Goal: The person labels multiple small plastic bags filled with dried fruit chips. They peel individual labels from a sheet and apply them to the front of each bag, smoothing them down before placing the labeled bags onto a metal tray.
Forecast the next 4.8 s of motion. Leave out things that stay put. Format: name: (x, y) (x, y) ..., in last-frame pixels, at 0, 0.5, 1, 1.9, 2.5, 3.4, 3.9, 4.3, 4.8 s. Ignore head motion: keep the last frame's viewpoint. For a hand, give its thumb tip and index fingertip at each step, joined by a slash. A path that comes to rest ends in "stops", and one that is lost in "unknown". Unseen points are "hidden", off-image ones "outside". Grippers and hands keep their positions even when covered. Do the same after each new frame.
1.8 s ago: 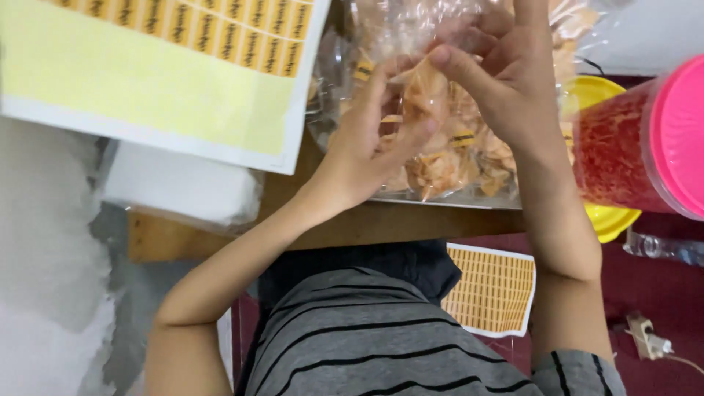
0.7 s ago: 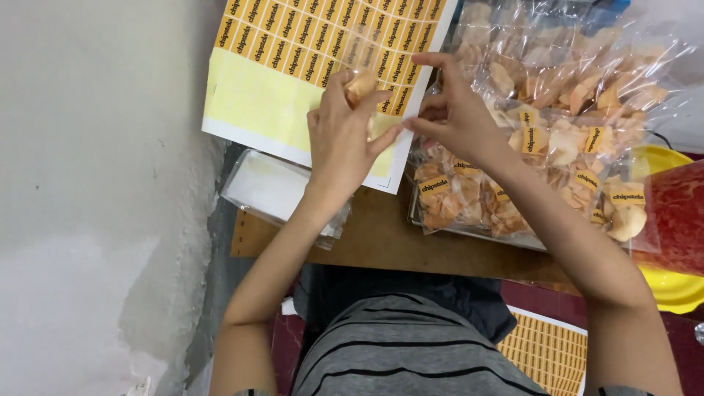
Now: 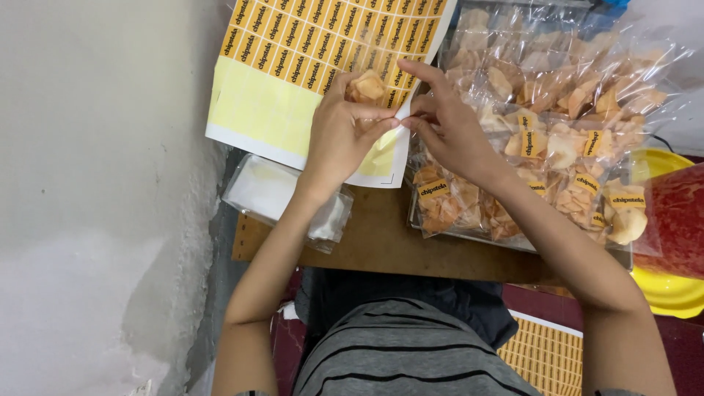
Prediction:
small clear bag of chips: (367, 87) (322, 51) (426, 107) (492, 147) (490, 150) (505, 148) (522, 150) (523, 124) (517, 146)
orange chipstela label: (396, 101) (375, 67) (477, 124) (498, 162) (487, 163) (500, 160) (508, 164) (514, 135) (507, 164)
left hand: (398, 121)/(396, 108) (365, 80)/(367, 75) (453, 135)/(461, 113) (507, 179)/(501, 113) (503, 182)/(499, 120) (493, 165)/(504, 127) (503, 164)/(517, 123) (518, 138)/(526, 99) (504, 165)/(518, 136)
right hand: (407, 122)/(405, 65) (415, 121)/(412, 70) (489, 112)/(470, 128) (516, 163)/(511, 145) (499, 167)/(521, 133) (509, 170)/(549, 119) (521, 164)/(561, 86) (533, 131)/(577, 71) (512, 171)/(538, 121)

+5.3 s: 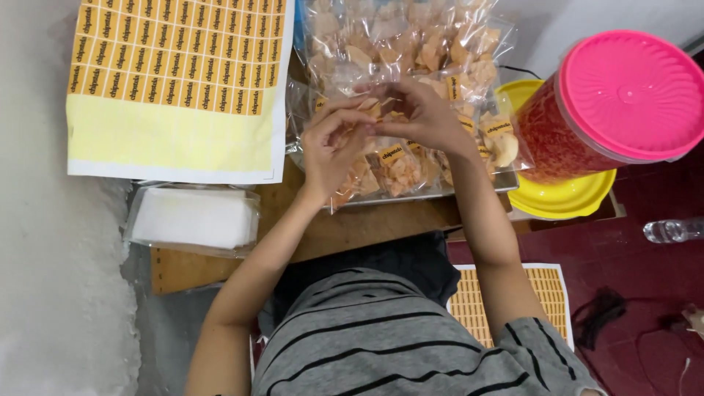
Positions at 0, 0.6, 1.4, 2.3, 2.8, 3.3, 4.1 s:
small clear bag of chips: (368, 111) (369, 106) (365, 111) (361, 116) (361, 117) stops
orange chipstela label: (367, 119) (366, 124) (368, 125) (364, 131) (363, 128) (363, 130) (359, 132)
left hand: (370, 124)/(373, 120) (359, 115)/(372, 110) (357, 121)/(364, 104) (352, 124)/(363, 115) (366, 129)/(371, 113) (368, 133)/(371, 113) (351, 118)/(360, 118)
right hand: (363, 138)/(366, 108) (366, 126)/(357, 86) (361, 134)/(359, 80) (365, 138)/(356, 96) (371, 133)/(364, 104) (370, 122)/(366, 104) (366, 142)/(356, 94)

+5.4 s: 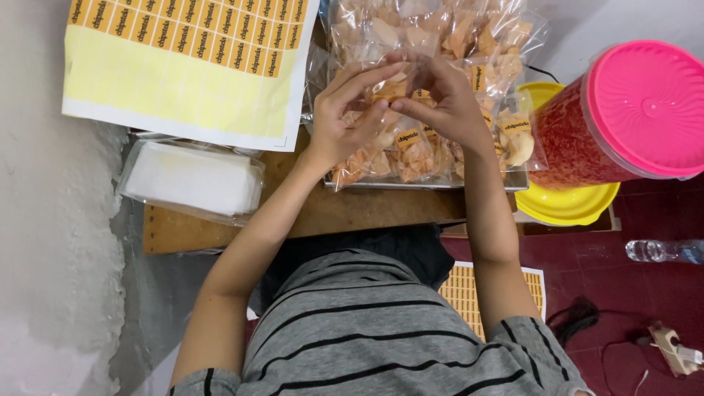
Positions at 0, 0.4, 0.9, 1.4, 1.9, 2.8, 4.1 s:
small clear bag of chips: (389, 92) (385, 93) (383, 94) (384, 92) (385, 91) (410, 103) (472, 94)
orange chipstela label: (387, 102) (382, 102) (380, 101) (381, 101) (383, 100) (409, 102) hidden
left hand: (390, 98)/(396, 70) (399, 108)/(396, 67) (390, 110)/(393, 69) (389, 108)/(393, 68) (384, 98)/(394, 68) (367, 90)/(367, 43) (453, 95)/(434, 75)
right hand: (391, 104)/(394, 56) (384, 103)/(396, 77) (381, 104)/(390, 65) (383, 101)/(391, 69) (391, 100)/(401, 81) (425, 70)/(415, 37) (470, 111)/(472, 72)

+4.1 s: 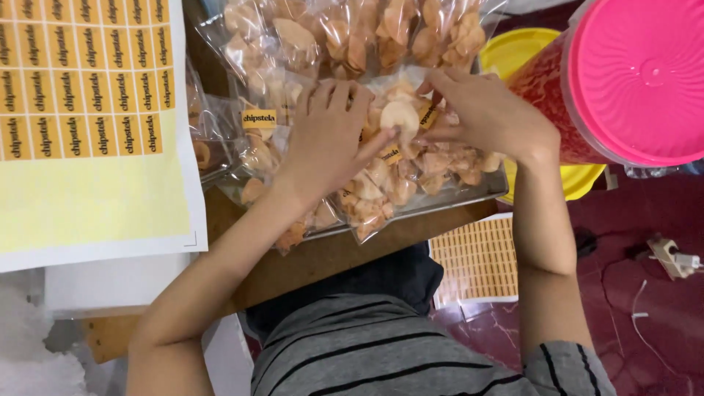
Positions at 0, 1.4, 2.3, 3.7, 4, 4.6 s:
small clear bag of chips: (297, 46) (297, 46) (297, 46) (297, 46) (291, 56) (278, 75)
left hand: (394, 130)/(368, 99) (343, 113)/(314, 100) (336, 119)/(326, 97) (370, 164)/(314, 105) (373, 163)/(312, 99) (384, 163)/(329, 99)
right hand: (418, 143)/(414, 85) (354, 75)/(350, 68) (341, 74)/(340, 74) unknown

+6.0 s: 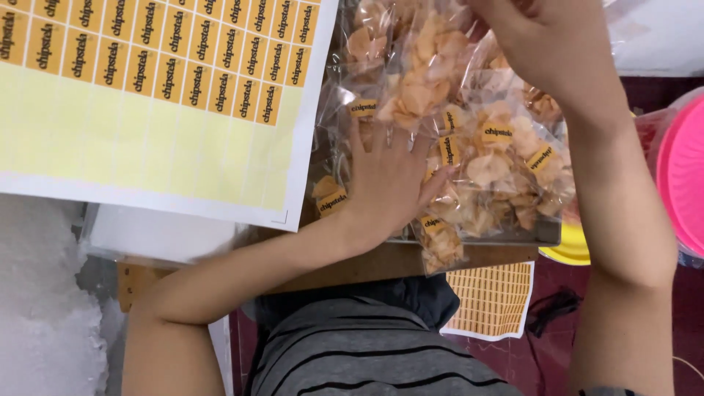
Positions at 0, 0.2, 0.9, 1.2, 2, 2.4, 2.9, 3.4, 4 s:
small clear bag of chips: (424, 79) (431, 118) (378, 153) (378, 153) (378, 153) (378, 153) (378, 153) (378, 153) (426, 151)
orange chipstela label: (268, 105) (268, 105) (268, 105) (268, 105) (247, 102) (237, 102) (266, 100) (433, 152) (459, 134)
left hand: (453, 170)/(428, 121) (451, 203)/(420, 176) (262, 149)/(249, 118) (273, 141)/(241, 94) (254, 126)/(240, 99) (233, 117)/(240, 119) (235, 131)/(227, 130) (424, 182)/(422, 167) (418, 157)/(411, 105)
right hand: outside/(468, 33) (454, 26)/(439, 33) (305, 140)/(312, 152) (276, 122)/(283, 116) (262, 117)/(260, 101) (265, 120)/(265, 112) (332, 71)/(338, 67) (423, 164)/(425, 159) (447, 151)/(450, 144)

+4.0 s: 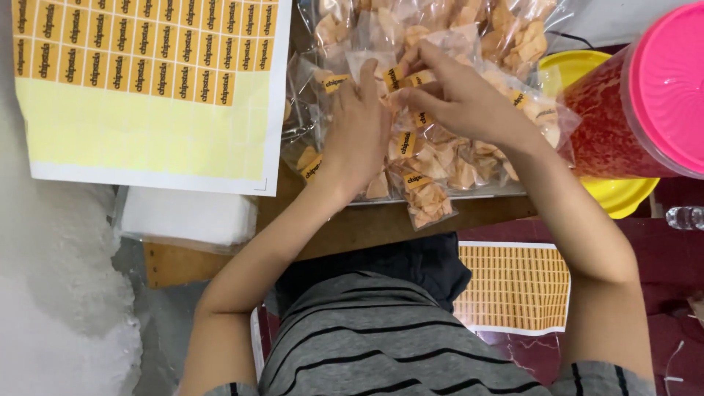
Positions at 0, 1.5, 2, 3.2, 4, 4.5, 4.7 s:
small clear bag of chips: (389, 101) (355, 102) (345, 107) (339, 118) (335, 104) (330, 85) (338, 98)
orange chipstela label: (417, 80) (364, 103) (356, 104) (352, 111) (347, 101) (337, 71) (346, 86)
left hand: (386, 110)/(370, 63) (379, 128)/(350, 69) (372, 132)/(339, 74) (342, 131)/(333, 95) (346, 118)/(333, 82) (342, 93)/(316, 35) (348, 105)/(329, 62)
right hand: (400, 91)/(403, 85) (375, 97)/(376, 88) (364, 102)/(365, 93) (355, 112)/(379, 90) (358, 103)/(368, 80) (360, 60)/(364, 55) (349, 96)/(359, 68)

